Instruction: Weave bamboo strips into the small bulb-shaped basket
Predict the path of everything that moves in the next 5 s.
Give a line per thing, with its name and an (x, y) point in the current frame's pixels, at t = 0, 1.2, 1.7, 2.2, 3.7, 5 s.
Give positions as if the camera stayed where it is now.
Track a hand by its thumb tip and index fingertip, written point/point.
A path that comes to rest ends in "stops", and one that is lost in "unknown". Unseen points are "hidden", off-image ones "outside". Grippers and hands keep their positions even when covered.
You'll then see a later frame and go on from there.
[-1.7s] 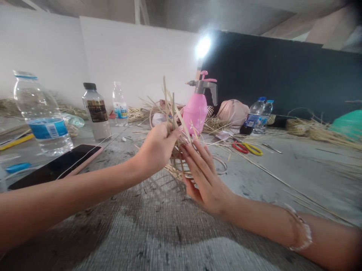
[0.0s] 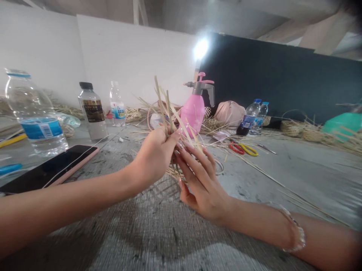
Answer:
small woven bamboo basket with loose strip ends: (179, 160) (184, 167) (186, 167) (184, 166) (180, 165) (177, 163)
left hand: (182, 131)/(185, 142) (188, 134)/(190, 148) (189, 137)/(191, 154) (189, 136)/(192, 154) (185, 135)/(191, 150) (186, 134)/(192, 148)
right hand: (185, 178)/(174, 156) (180, 184)/(181, 175) (185, 181)/(183, 176) (179, 181)/(182, 175) (179, 181)/(178, 178) (176, 182)/(176, 183)

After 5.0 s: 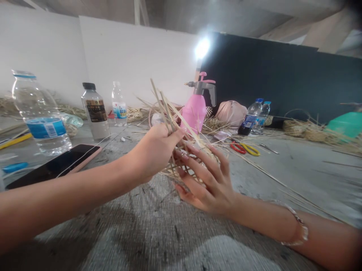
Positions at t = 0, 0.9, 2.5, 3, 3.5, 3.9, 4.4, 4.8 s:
small woven bamboo basket with loose strip ends: (180, 159) (178, 158) (193, 170) (183, 163) (182, 168) (181, 169) (182, 171) (184, 170)
left hand: (189, 131)/(194, 145) (185, 129)/(190, 142) (198, 142)/(195, 157) (196, 160)/(188, 171) unknown
right hand: (179, 177)/(179, 178) (185, 180)/(178, 171) (199, 169)/(202, 160) unknown

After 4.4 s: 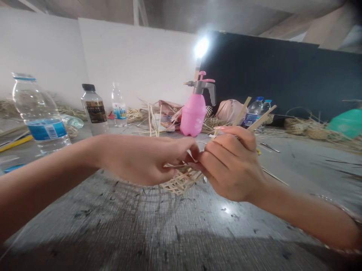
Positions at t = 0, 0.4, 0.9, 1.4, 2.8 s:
small woven bamboo basket with loose strip ends: (180, 170) (181, 169) (183, 171) (183, 167) (183, 163)
left hand: (179, 173)/(199, 168) (185, 158)/(186, 152) (190, 155)/(176, 156) (194, 159)/(178, 158) (198, 163)/(194, 171)
right hand: (198, 157)/(201, 165) (197, 152)/(204, 159) (204, 148)/(209, 159) (204, 150)/(208, 158) (203, 153)/(196, 160)

